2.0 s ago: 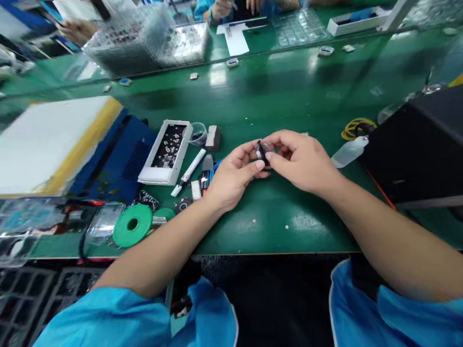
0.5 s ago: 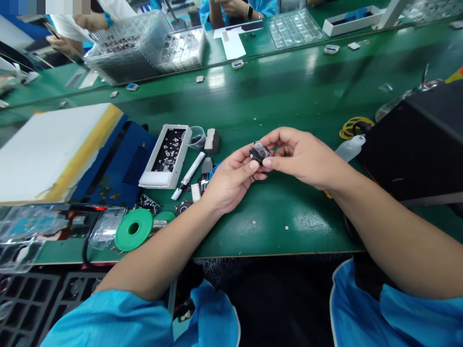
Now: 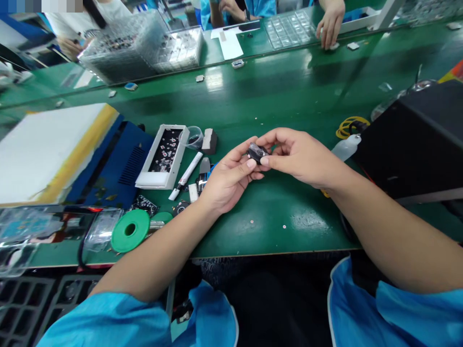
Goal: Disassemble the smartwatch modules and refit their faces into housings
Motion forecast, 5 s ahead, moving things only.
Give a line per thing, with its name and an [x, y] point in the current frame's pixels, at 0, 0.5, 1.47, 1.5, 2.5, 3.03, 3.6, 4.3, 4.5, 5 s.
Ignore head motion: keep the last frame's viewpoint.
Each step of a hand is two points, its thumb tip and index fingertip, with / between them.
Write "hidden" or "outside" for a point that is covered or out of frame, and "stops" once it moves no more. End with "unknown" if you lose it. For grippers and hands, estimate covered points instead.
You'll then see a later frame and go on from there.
black round smartwatch module: [257, 154] [253, 159] [259, 164] [259, 164] [257, 164] [259, 167] [260, 167] [260, 167] [259, 166] [274, 196]
left hand: [263, 159]/[257, 141] [257, 162]/[249, 152] [275, 173]/[264, 157] [276, 173]/[264, 157] [269, 167]/[259, 154] [268, 167]/[262, 156] [268, 167]/[263, 156] [268, 167]/[265, 157] [268, 167]/[263, 154] [279, 200]/[283, 190]
right hand: [258, 163]/[253, 150] [299, 105]/[294, 90] [341, 223]/[329, 211] [342, 223]/[330, 211] [397, 199]/[405, 212] [397, 201]/[394, 209] [372, 210]/[378, 198] [370, 210]/[378, 193] [382, 209]/[379, 207] [390, 208]/[383, 204]

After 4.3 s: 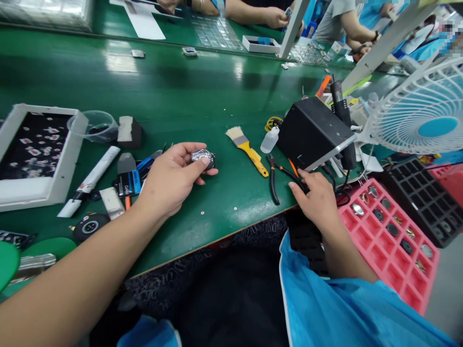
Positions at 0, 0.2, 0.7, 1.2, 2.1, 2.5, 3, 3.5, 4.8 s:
black round smartwatch module: [203, 159] [202, 157] [221, 185] [223, 202] [223, 209] [227, 212] [232, 227] stops
orange plastic pry stick: [294, 168] [294, 168] [294, 168] [294, 168] [297, 179] [310, 183] [260, 235] [243, 236] [247, 229]
left hand: [212, 158]/[206, 149] [211, 158]/[204, 146] [226, 187]/[228, 178] [229, 201]/[220, 199] [223, 226]/[233, 202] [223, 206]/[238, 208] [229, 232]/[242, 223] stops
right hand: [292, 183]/[295, 171] [298, 180]/[297, 181] [302, 180]/[299, 179] [304, 185]/[298, 179] [310, 191]/[306, 187] [311, 201]/[307, 197] [259, 238]/[255, 230] [246, 240]/[246, 244] [249, 236]/[250, 242]

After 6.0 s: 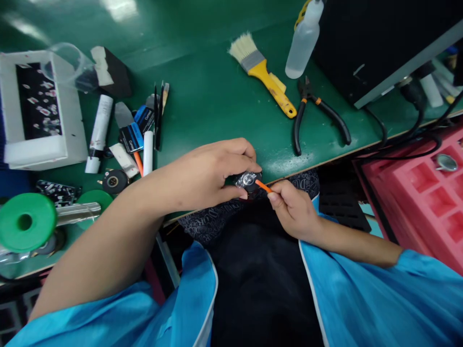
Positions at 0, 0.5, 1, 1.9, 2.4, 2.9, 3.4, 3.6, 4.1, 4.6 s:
black round smartwatch module: [249, 181] [249, 178] [248, 181] [248, 181] [249, 180] [249, 181] [248, 177] [241, 154] [260, 161] [270, 172]
orange plastic pry stick: [265, 187] [263, 188] [264, 188] [268, 183] [265, 187] [268, 184] [282, 128] [260, 132] [238, 131] [238, 131]
left hand: [246, 187]/[260, 180] [249, 186]/[261, 173] [257, 182]/[257, 172] [252, 183]/[259, 174] [247, 190]/[259, 177] [252, 189]/[259, 177] [245, 187]/[255, 179] [245, 168]/[250, 150] [255, 166]/[262, 149] [260, 174]/[267, 166]
right hand: [269, 195]/[270, 200] [269, 196]/[268, 200] [270, 196]/[269, 200] [270, 194]/[270, 198] [269, 195]/[269, 199] [269, 193]/[270, 199] [283, 141]/[273, 137] [269, 117]/[254, 103] [201, 58]/[188, 58] [178, 102]/[174, 107]

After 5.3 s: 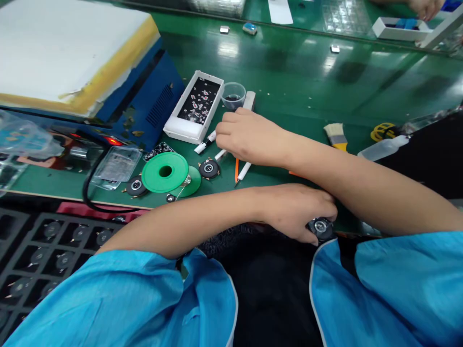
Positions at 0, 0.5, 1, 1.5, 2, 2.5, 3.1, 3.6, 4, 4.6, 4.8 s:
black round smartwatch module: [320, 228] [314, 159] [309, 133] [305, 136] [307, 139] [310, 142] [311, 142] [304, 127] [289, 158] [281, 164] [280, 165]
orange plastic pry stick: [294, 173] [294, 173] [294, 173] [294, 173] [294, 173] [294, 173] [294, 173] [294, 173] [308, 176] [308, 164] [306, 167]
flat white metal blade tool: [221, 154] [340, 121] [331, 126] [327, 134] [328, 135] [332, 134] [329, 127] [309, 151] [302, 149] stops
left hand: [315, 236]/[325, 228] [321, 175]/[315, 159] [328, 148]/[307, 127] [314, 151]/[308, 128] [312, 155]/[310, 132] [316, 157]/[314, 133] [324, 158]/[314, 131] [320, 142]/[304, 119] [290, 167]/[292, 156] [282, 179]/[286, 162] [279, 178]/[285, 163]
right hand: [223, 140]/[226, 148] [338, 124]/[335, 120] [322, 136]/[321, 126] [324, 143]/[315, 131] [329, 144]/[317, 135] [332, 143]/[322, 131] [331, 133]/[321, 124] [308, 157]/[305, 156] [315, 180]/[319, 181] [313, 167]/[304, 168] [310, 168]/[307, 173]

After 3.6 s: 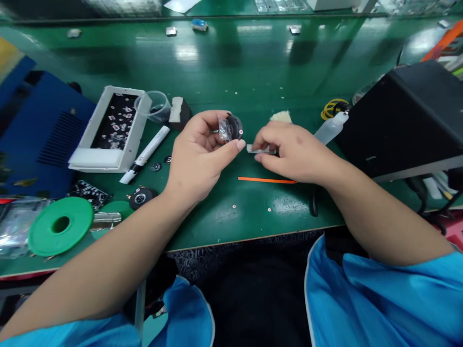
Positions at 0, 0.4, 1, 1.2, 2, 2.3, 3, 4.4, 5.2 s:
black round smartwatch module: [231, 128] [236, 163] [233, 171] stops
orange plastic pry stick: [268, 180] [258, 180] [257, 166] [254, 170] [254, 170] [254, 170] [252, 169] stops
left hand: [252, 142]/[231, 118] [239, 174]/[241, 160] [236, 187]/[239, 167] [234, 187]/[239, 168] stops
right hand: [257, 158]/[254, 157] [272, 180]/[274, 181] [267, 166]/[260, 169] [264, 168]/[262, 174] [264, 167]/[262, 175] [265, 167]/[262, 174] [262, 165]/[259, 173] [259, 166]/[258, 174] [255, 166]/[262, 172]

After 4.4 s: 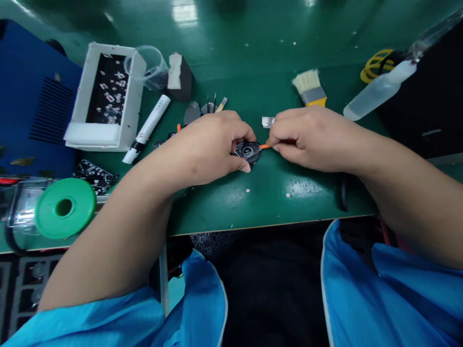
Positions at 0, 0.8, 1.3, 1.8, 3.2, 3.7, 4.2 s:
black round smartwatch module: [247, 151] [248, 151] [256, 153] [260, 153] [257, 149] [254, 150] [257, 147]
left hand: [248, 164]/[253, 148] [246, 166]/[256, 148] [243, 164]/[259, 148] [248, 156]/[255, 155] [238, 152]/[247, 149] stops

